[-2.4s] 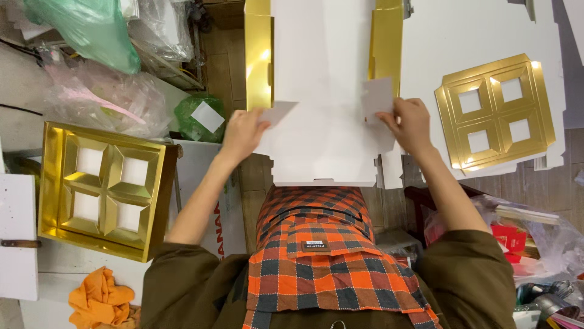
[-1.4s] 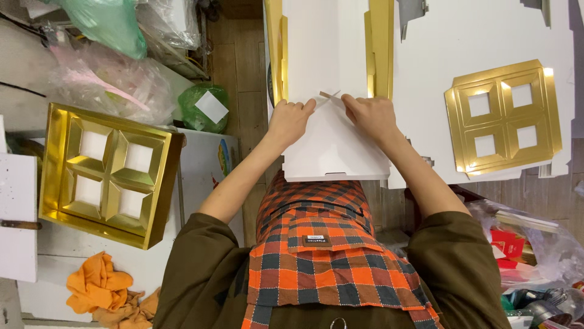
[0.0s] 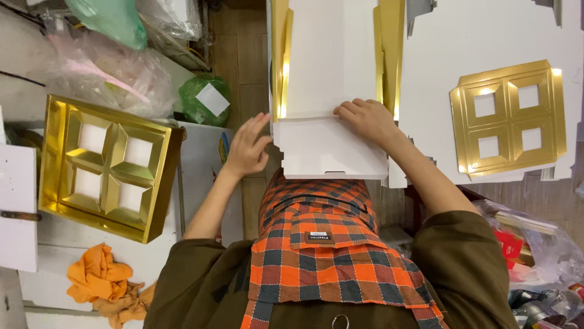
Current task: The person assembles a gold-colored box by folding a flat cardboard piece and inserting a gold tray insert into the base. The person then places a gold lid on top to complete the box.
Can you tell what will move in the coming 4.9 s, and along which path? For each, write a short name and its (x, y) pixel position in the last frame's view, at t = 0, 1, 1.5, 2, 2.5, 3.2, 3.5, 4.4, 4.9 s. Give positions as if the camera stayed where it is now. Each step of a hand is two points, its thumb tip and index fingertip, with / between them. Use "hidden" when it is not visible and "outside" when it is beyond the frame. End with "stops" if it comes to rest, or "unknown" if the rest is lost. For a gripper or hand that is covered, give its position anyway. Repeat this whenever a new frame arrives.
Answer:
gold and white folding cardboard box: (334, 66) (339, 62) (319, 60) (326, 67) (324, 74) (304, 73) (305, 77) stops
left hand: (263, 146)/(266, 141) (275, 113)/(271, 105) (254, 116)/(255, 108) (262, 134)/(273, 120) (277, 175)/(290, 130) (353, 144)/(353, 137) (355, 142)/(352, 135) (324, 169)/(326, 162) (255, 150)/(258, 140)
right hand: (346, 117)/(339, 112) (400, 151)/(410, 135) (372, 143)/(392, 120) (375, 142)/(388, 131) (406, 129)/(401, 115) (360, 140)/(353, 141) (359, 137)/(357, 143) (363, 134)/(360, 143) (363, 139)/(351, 126)

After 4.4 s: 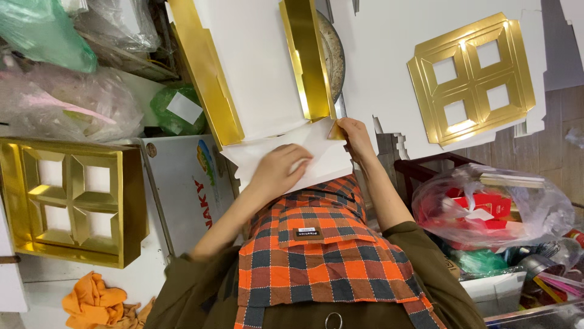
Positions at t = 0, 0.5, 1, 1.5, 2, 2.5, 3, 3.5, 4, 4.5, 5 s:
gold and white folding cardboard box: (265, 78) (267, 75) (276, 46) (283, 43) (285, 55) (284, 60) (294, 59) (282, 60) (272, 72) (271, 58) (282, 55)
left hand: (302, 166)/(304, 158) (233, 156)/(233, 146) (245, 134)/(235, 126) (267, 140)/(259, 118) (260, 107)/(268, 87) (295, 131)/(288, 111) (308, 129)/(292, 93) (333, 115)/(338, 112) (347, 112)/(351, 93) (323, 154)/(330, 117) (279, 138)/(283, 129)
right hand: (341, 122)/(339, 132) (340, 128)/(326, 117) (337, 120)/(333, 106) (356, 102)/(369, 83) (354, 89)/(370, 72) (324, 122)/(332, 96) (311, 129)/(308, 104) (356, 96)/(393, 80) (349, 98)/(385, 68) (343, 107)/(371, 82) (337, 123)/(332, 118)

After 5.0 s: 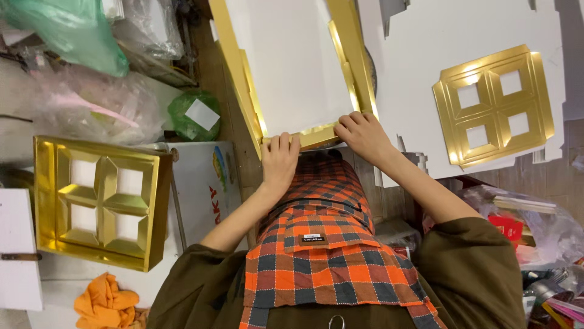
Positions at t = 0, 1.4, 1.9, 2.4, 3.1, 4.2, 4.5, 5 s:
gold and white folding cardboard box: (296, 69) (322, 88) (321, 102) (316, 104) (314, 107) (302, 96) (290, 102) (301, 103)
left hand: (289, 146)/(293, 137) (237, 94)/(229, 77) (244, 45)/(238, 32) (246, 39)/(238, 35) (242, 43)/(235, 37) (214, 59)/(212, 37) (237, 56)/(226, 34) (251, 53)/(244, 31)
right hand: (346, 134)/(341, 129) (288, 188)/(281, 153) (286, 52)/(284, 21) (289, 53)/(285, 33) (287, 56)/(283, 35) (336, 42)/(344, 35) (332, 57)/(353, 26) (261, 11)/(269, 1)

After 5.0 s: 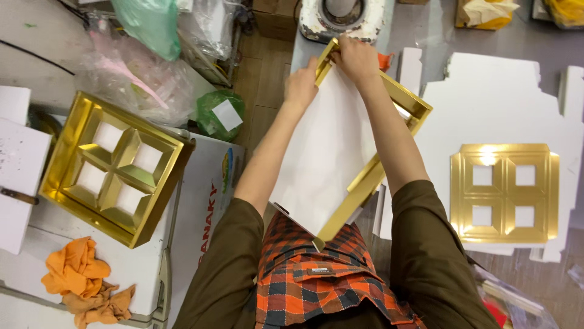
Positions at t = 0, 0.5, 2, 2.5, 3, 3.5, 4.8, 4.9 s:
gold and white folding cardboard box: (342, 142) (332, 145) (351, 145) (359, 149) (362, 142) (363, 137) stops
left hand: (312, 83)/(313, 62) (312, 85)/(312, 67) (307, 103)/(302, 60) (281, 187)/(303, 172) (315, 149)/(327, 133) (325, 156)/(350, 143) (321, 169)/(341, 163) (304, 163)/(311, 157)
right hand: (335, 51)/(345, 45) (336, 52)/(344, 53) (403, 171)/(431, 141) (402, 224)/(396, 199) (376, 176)/(372, 159) (366, 162)/(367, 157) (355, 172)/(360, 171) (358, 170)/(364, 169)

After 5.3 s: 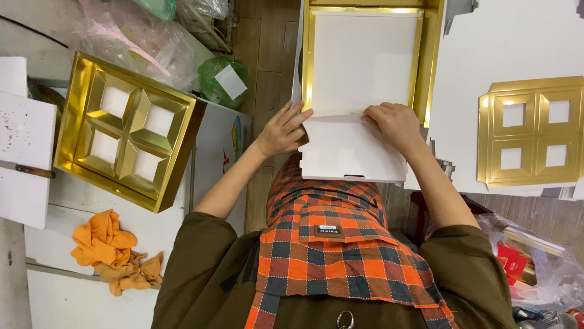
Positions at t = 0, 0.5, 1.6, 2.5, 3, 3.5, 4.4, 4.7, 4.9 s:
gold and white folding cardboard box: (365, 78) (377, 77) (369, 66) (355, 71) (352, 69) (349, 70) (342, 71) stops
left hand: (298, 135)/(294, 133) (306, 115)/(306, 119) (307, 129)/(314, 113) (388, 114)/(393, 108) (416, 66)/(399, 70) (414, 69)/(402, 66) (391, 51)/(391, 37) (388, 52)/(388, 17) (386, 46)/(404, 9)
right hand: (363, 118)/(370, 118) (443, 118)/(451, 110) (404, 139)/(415, 130) (429, 73)/(428, 60) (437, 64)/(429, 50) (434, 59)/(426, 45) (390, 69)/(421, 39) (390, 76)/(423, 39) (394, 72)/(414, 37)

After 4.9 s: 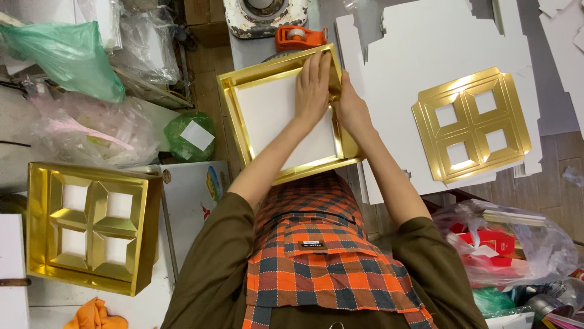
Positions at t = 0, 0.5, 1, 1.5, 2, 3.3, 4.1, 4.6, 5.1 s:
gold and white folding cardboard box: (290, 115) (305, 124) (310, 129) (305, 130) (302, 134) (310, 127) (318, 112) (297, 92) (296, 93)
left hand: (322, 83)/(325, 53) (262, 60)/(269, 56) (260, 79)/(268, 74) (271, 71)/(276, 63) (267, 77)/(281, 57) (265, 96)/(270, 58) (268, 88)/(265, 73) (249, 108)/(238, 85) (250, 108)/(237, 86)
right hand: (336, 103)/(343, 70) (363, 86)/(359, 74) (357, 73)/(352, 70) (355, 76)/(351, 73) (358, 86)/(356, 80) (341, 70)/(349, 55) (344, 67)/(359, 25) (414, 121)/(436, 105) (427, 133)/(434, 130)

